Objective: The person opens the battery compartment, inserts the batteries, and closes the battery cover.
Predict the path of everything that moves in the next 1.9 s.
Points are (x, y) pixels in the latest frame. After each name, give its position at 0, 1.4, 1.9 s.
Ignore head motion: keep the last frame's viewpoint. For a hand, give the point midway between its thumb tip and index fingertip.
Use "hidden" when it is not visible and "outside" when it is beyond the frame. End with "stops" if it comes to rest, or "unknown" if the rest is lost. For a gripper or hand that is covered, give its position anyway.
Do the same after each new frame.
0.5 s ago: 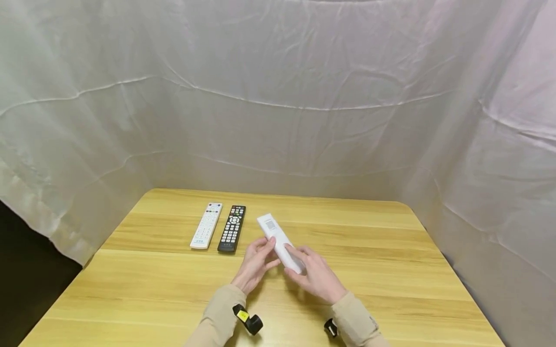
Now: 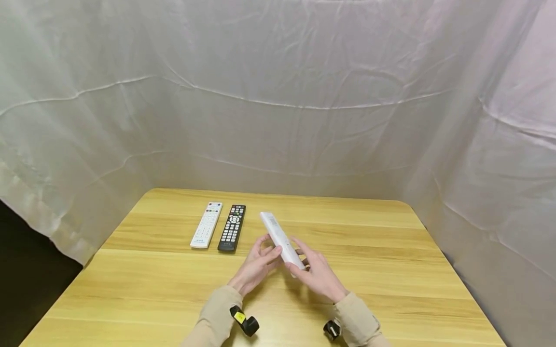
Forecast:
white remote control: (281, 240) (262, 236) (259, 228)
left hand: (279, 241) (267, 235) (264, 229)
right hand: (289, 250) (300, 254) (302, 255)

